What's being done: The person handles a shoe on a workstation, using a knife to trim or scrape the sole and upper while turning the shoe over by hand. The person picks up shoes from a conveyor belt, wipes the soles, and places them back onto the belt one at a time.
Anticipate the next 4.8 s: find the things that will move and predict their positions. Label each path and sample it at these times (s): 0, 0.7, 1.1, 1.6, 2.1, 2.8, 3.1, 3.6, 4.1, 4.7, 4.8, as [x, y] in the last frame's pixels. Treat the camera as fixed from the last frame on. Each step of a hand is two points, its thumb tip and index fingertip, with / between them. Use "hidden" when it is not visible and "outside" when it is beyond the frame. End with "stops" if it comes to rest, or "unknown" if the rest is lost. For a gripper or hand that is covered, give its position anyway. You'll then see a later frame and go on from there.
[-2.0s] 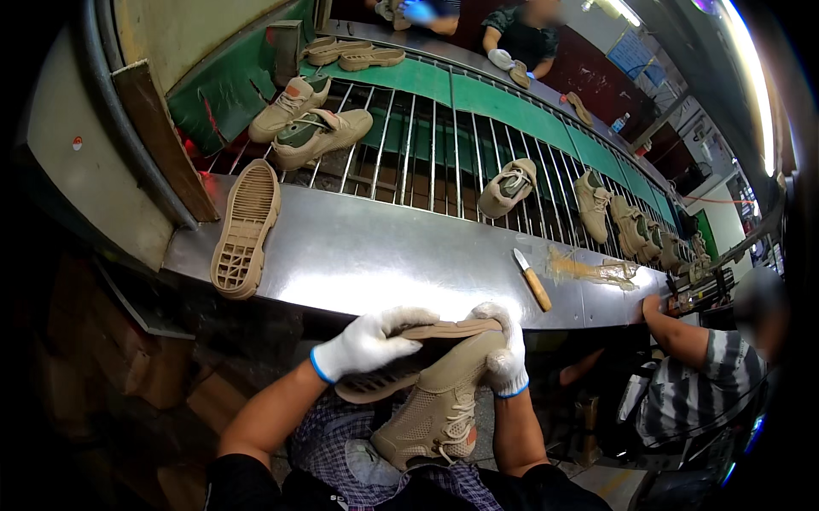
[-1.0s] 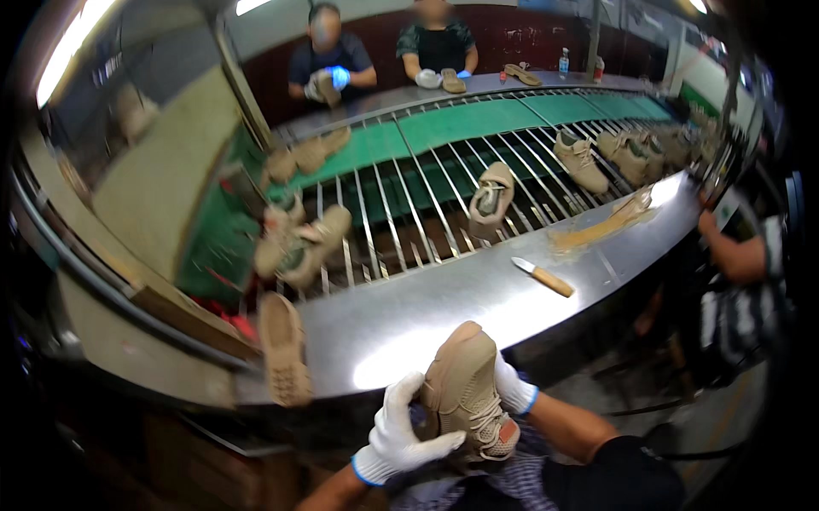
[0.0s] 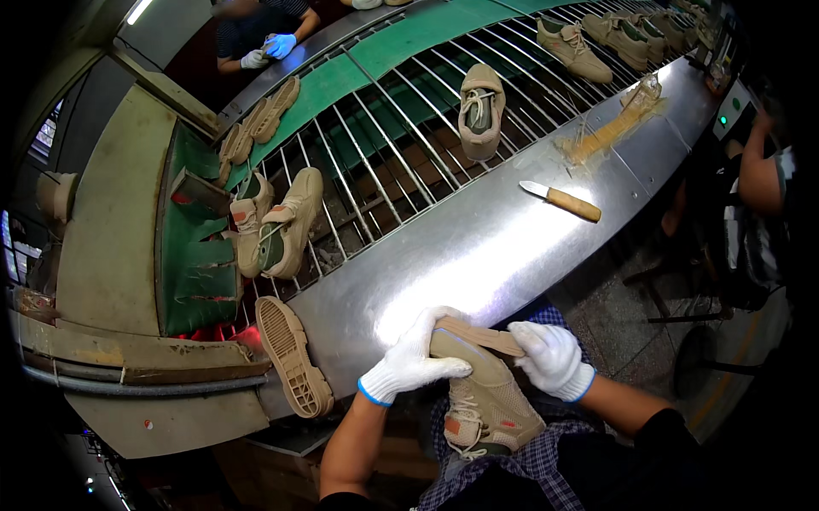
beige lace-up sneaker with tan sole: [486, 390] [490, 388] [493, 399] [490, 403] [482, 393] [493, 408] [474, 406] [467, 352] [515, 381] [496, 382] [494, 380]
left hand: [469, 371]/[456, 314] [469, 350]/[452, 303] [480, 324]/[475, 315] [474, 306]/[460, 320] [429, 299]/[435, 298] [429, 334]/[447, 316] [393, 352]/[412, 322] [343, 344]/[386, 317] [490, 312]/[505, 327] [520, 426]/[488, 402] [521, 419]/[486, 397]
right hand: [514, 356]/[514, 328] [466, 315]/[479, 306] [515, 378]/[506, 326] [511, 366]/[480, 337] [522, 380]/[489, 341] [446, 338]/[472, 332] [452, 398]/[450, 324] [560, 386]/[511, 325] [528, 417]/[518, 332] [520, 422]/[515, 384] [519, 419]/[513, 380]

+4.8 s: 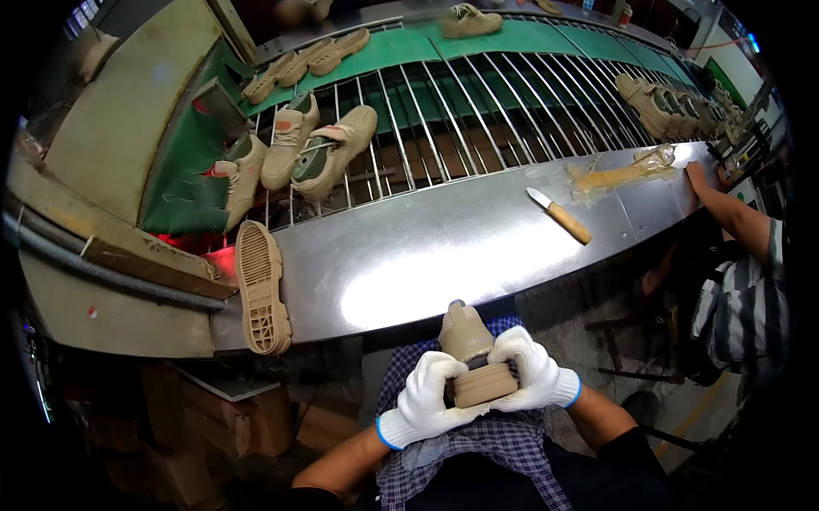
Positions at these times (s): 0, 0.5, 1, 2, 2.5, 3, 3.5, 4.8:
beige lace-up sneaker with tan sole: [473, 356] [471, 358] [467, 351] [443, 269] [447, 237] [447, 238] [446, 238] [422, 227]
wooden-handled knife: [561, 216] [561, 216] [561, 216] [495, 289] [432, 280] [444, 293] [476, 234] [456, 226]
left hand: [488, 403]/[463, 371] [480, 399]/[453, 368] [438, 328]/[440, 305] [436, 312]/[371, 269] [441, 293]/[397, 238] [431, 290]/[397, 236] [426, 300]/[412, 237] [410, 283]/[369, 227]
right hand: [485, 403]/[493, 360] [484, 401]/[486, 351] [470, 392]/[472, 328] [494, 284]/[483, 254] [448, 274]/[470, 261] [454, 308]/[474, 287] [472, 246]/[489, 247] [447, 239]/[465, 224]

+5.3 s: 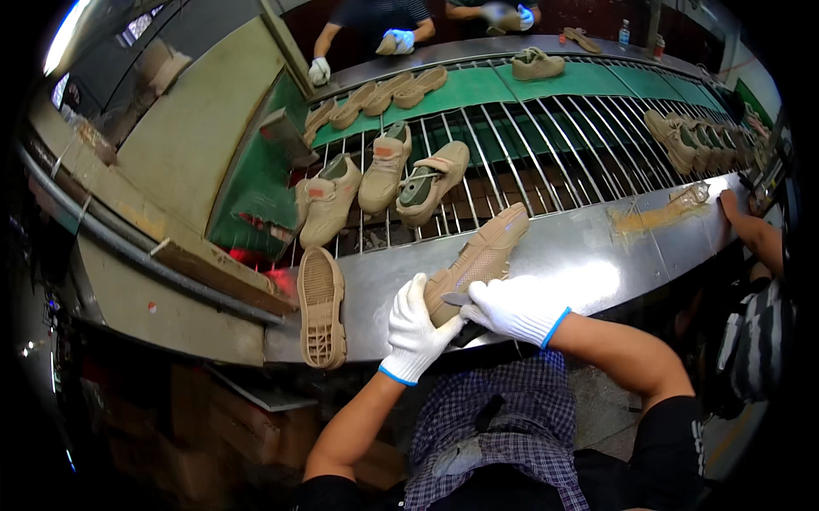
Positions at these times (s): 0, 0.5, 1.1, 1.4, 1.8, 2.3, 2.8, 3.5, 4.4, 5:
beige lace-up sneaker with tan sole: [473, 268] [470, 275] [446, 292] [453, 303] [457, 300] [452, 311] [450, 306] [455, 308] [423, 318] [412, 312]
wooden-handled knife: [468, 303] [580, 264] [566, 268] [521, 285] [508, 280] [528, 295] [501, 301] [502, 273] [528, 295] [426, 316]
left hand: [462, 319]/[420, 278] [486, 295]/[465, 237] [420, 334]/[378, 277] [424, 335]/[396, 293] [435, 301]/[437, 279] [496, 313]/[471, 251] [481, 315]/[466, 259] [476, 333]/[465, 272] [401, 294]/[398, 264] [396, 298]/[394, 282]
right hand: [469, 314]/[487, 299] [580, 271]/[590, 260] [554, 281]/[560, 266] [511, 304]/[523, 291] [504, 291]/[526, 286] [523, 306]/[541, 301] [486, 317]/[497, 320] [492, 299]/[489, 275] [505, 288]/[506, 279] [429, 327]/[452, 313]

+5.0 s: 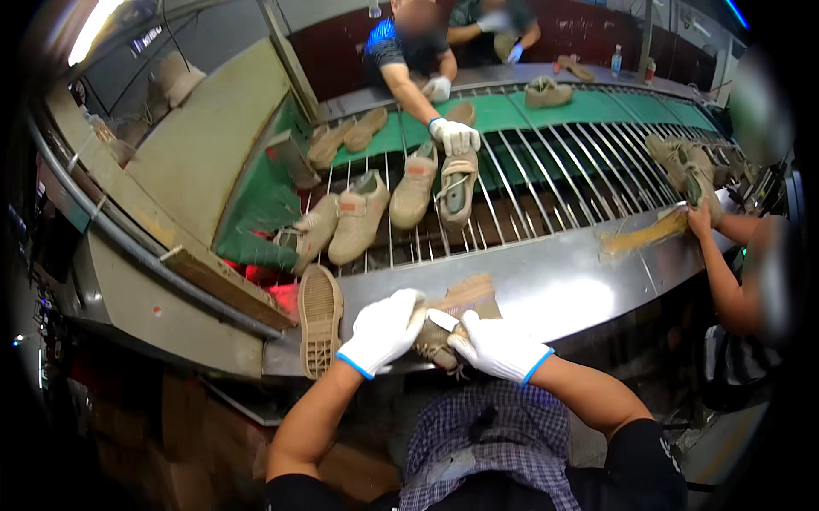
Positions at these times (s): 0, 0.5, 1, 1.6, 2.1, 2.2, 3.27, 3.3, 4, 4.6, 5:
beige lace-up sneaker with tan sole: [442, 323] [436, 326] [447, 397] [460, 391] [485, 351] [519, 287] [580, 137] stops
wooden-handled knife: [456, 327] [564, 281] stops
beige lace-up shoe upper: [413, 187] [413, 187] [413, 187] [413, 187] [413, 187] [413, 187] [413, 187] [413, 187] [439, 169] [444, 191] [416, 302]
left hand: [422, 311]/[420, 295] [366, 316]/[367, 311] [441, 303]/[438, 321] [449, 293]/[456, 313] [415, 299]/[393, 270] [352, 314]/[309, 286] [204, 378]/[160, 330] [233, 368]/[186, 309] [452, 176]/[417, 162] [414, 169]/[422, 183] [410, 268]/[415, 270]
right hand: [454, 338]/[475, 325] [510, 280]/[518, 253] [486, 406]/[482, 406] [462, 328]/[454, 327] [523, 350]/[502, 340] [562, 280]/[537, 276] [457, 241]/[451, 234] [458, 240]/[453, 232] [453, 238]/[448, 231] [450, 238]/[451, 234] [447, 241]/[447, 236]

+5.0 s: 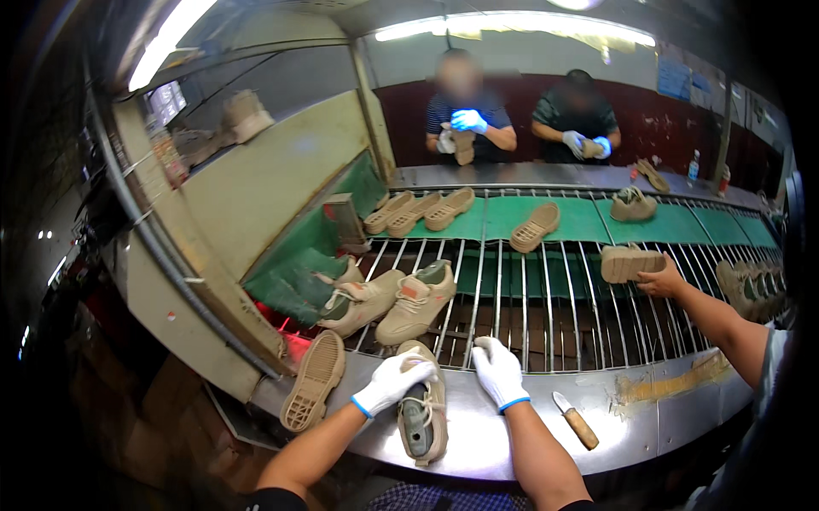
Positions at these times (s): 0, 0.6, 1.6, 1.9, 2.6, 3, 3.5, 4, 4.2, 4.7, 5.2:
beige lace-up shoe upper: [421, 402] [432, 408] [446, 482] [501, 503] [502, 504] outside outside outside [446, 497] [444, 507] outside
tan rubber sole with ribbed interior: [314, 381] [314, 381] [314, 381] [314, 381] [399, 455] [452, 491] [450, 491] [439, 489] [431, 462] [395, 496] [407, 478]
left hand: [430, 368]/[435, 369] [445, 375]/[440, 367] [460, 465]/[460, 460] [455, 420]/[463, 397] [415, 411]/[430, 404] [459, 495]/[475, 454] outside/[474, 472] outside/[466, 469] [443, 488]/[468, 433] [451, 483]/[473, 441] [421, 471]/[420, 446]
right hand: [476, 349]/[479, 343] [490, 397]/[493, 387] [482, 496]/[473, 490] [538, 497]/[489, 495] [539, 494]/[497, 487] outside outside outside/[459, 510] [484, 499]/[460, 483] [479, 480]/[503, 446] [454, 492]/[480, 451]

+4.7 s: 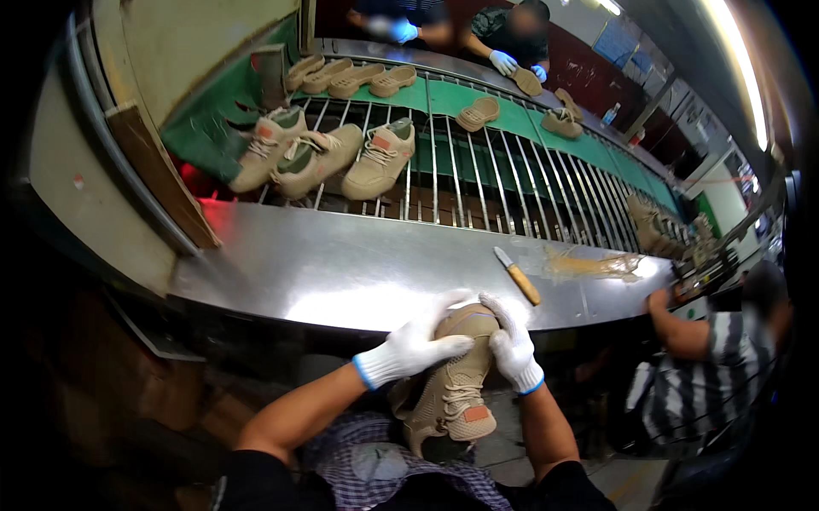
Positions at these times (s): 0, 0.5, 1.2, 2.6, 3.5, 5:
beige lace-up shoe upper: [458, 377] [450, 388] [443, 404] [449, 393] [377, 391] [376, 403]
tan rubber sole with ribbed interior: [416, 377] [426, 347] [406, 372] [435, 363] [428, 345] [428, 371]
left hand: [467, 343]/[466, 296] [419, 343]/[418, 310] [459, 332]/[466, 329] [426, 423]/[416, 339] [376, 352]/[384, 311] [413, 318]/[390, 321]
right hand: [484, 337]/[489, 300] [487, 347]/[476, 305] [467, 377]/[470, 326] [500, 327]/[458, 315] [418, 341]/[428, 317] [406, 395]/[403, 345]

